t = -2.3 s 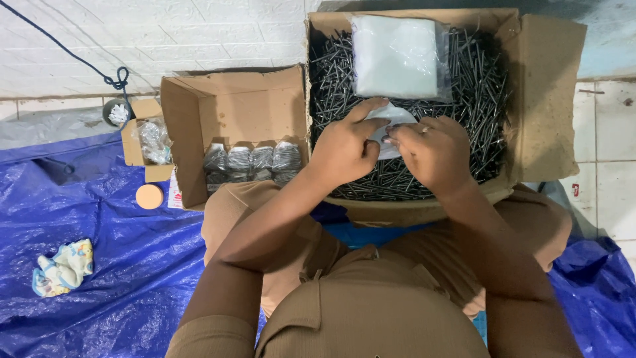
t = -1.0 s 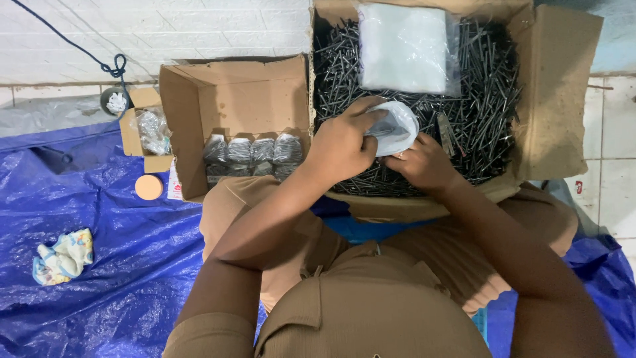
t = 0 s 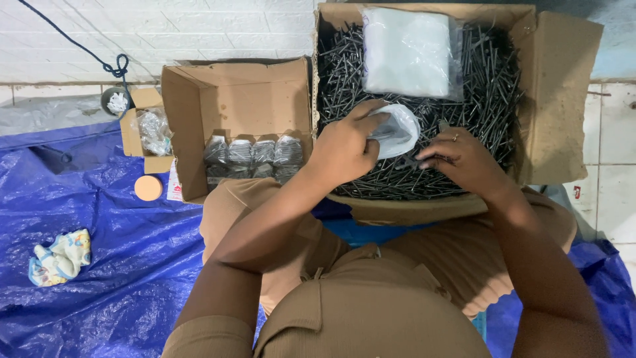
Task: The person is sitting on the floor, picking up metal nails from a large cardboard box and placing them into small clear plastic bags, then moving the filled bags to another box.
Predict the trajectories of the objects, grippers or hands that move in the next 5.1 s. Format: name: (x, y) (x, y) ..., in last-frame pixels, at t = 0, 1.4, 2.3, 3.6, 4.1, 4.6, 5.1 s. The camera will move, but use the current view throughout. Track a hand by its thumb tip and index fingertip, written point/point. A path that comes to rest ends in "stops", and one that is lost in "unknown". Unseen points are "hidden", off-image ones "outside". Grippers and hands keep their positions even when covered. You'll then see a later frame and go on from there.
right hand: (423, 162)/(422, 159) (410, 157)/(401, 155) (412, 161)/(402, 164) (402, 138)/(388, 127) (397, 178)/(385, 172) (395, 177)/(379, 167) (421, 179)/(419, 165)

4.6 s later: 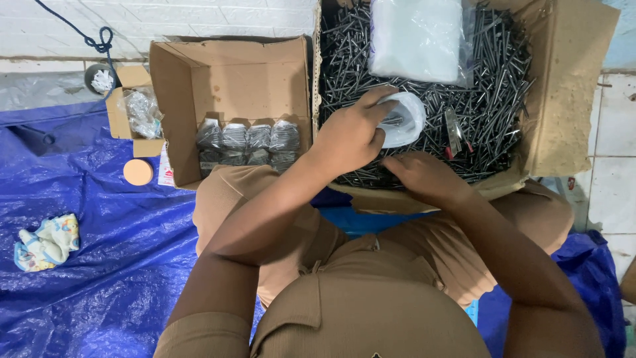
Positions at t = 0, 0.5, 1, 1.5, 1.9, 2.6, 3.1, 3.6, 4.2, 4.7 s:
bunch of metal nails: hidden (438, 169) (398, 125) hidden hidden hidden hidden hidden hidden hidden
right hand: (398, 170)/(382, 159) (426, 174)/(424, 159) (407, 124)/(410, 113) (412, 120)/(404, 119) (415, 159)/(411, 154) (454, 140)/(458, 132) (405, 125)/(402, 130) (410, 163)/(398, 163) (421, 157)/(417, 151) (406, 129)/(398, 127)

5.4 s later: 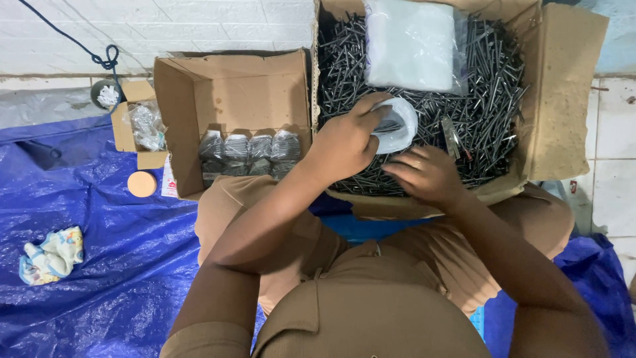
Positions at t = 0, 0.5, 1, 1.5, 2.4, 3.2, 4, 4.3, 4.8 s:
bunch of metal nails: hidden hidden hidden (440, 151) (429, 131) (459, 136) hidden hidden hidden
right hand: (393, 169)/(386, 167) (419, 159)/(409, 153) (382, 168)/(379, 161) (432, 148)/(438, 139) (430, 137)/(421, 135) (467, 135)/(468, 133) (396, 125)/(396, 127) (434, 141)/(429, 133) (438, 143)/(436, 140)

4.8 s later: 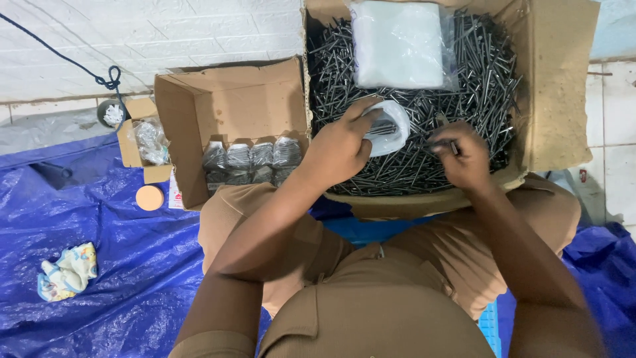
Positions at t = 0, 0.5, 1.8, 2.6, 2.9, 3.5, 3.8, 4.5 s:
bunch of metal nails: (444, 145) (389, 132) hidden hidden hidden hidden hidden hidden
bunch of metal nails: hidden hidden hidden (454, 127) (386, 130) hidden hidden hidden
right hand: (433, 143)/(431, 140) (393, 130)/(392, 127) (403, 166)/(391, 167) (457, 128)/(459, 114) (394, 130)/(394, 131) (405, 147)/(396, 145) (400, 172)/(390, 168) (434, 148)/(448, 134)

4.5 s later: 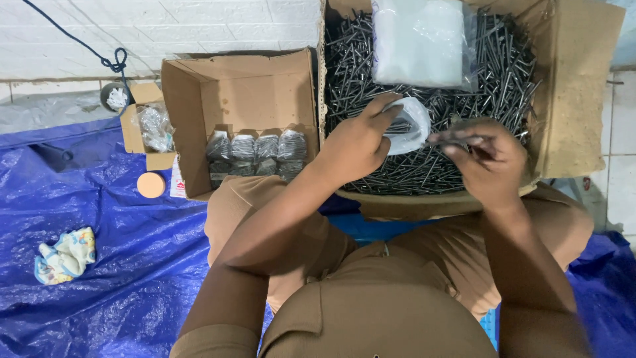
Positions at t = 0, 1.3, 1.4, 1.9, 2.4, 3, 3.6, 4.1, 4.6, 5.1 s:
bunch of metal nails: hidden hidden hidden (411, 169) (448, 141) hidden hidden hidden hidden hidden
bunch of metal nails: hidden hidden hidden hidden hidden hidden hidden (414, 190) (441, 145) (396, 129)
right hand: (446, 149)/(462, 136) (427, 166)/(419, 163) (428, 167)/(417, 165) (410, 175)/(402, 167) (430, 143)/(436, 134) (409, 122)/(404, 128) (382, 184)/(376, 175) (414, 194)/(395, 185) (437, 152)/(434, 144) (407, 128)/(399, 133)

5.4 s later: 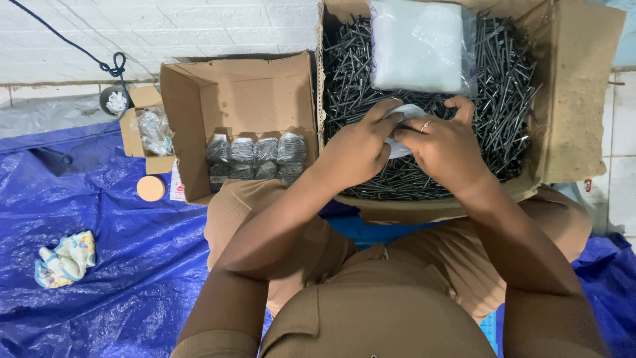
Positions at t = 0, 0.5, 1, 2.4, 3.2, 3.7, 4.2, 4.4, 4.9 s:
bunch of metal nails: hidden hidden hidden hidden hidden (415, 171) (436, 133) (400, 127) hidden
right hand: (411, 131)/(396, 133) (403, 148)/(391, 144) (393, 180)/(380, 172) (405, 133)/(398, 129) (406, 176)/(394, 170) (419, 175)/(418, 163) (432, 136)/(425, 122) (399, 129)/(408, 114) (403, 111)/(418, 135)

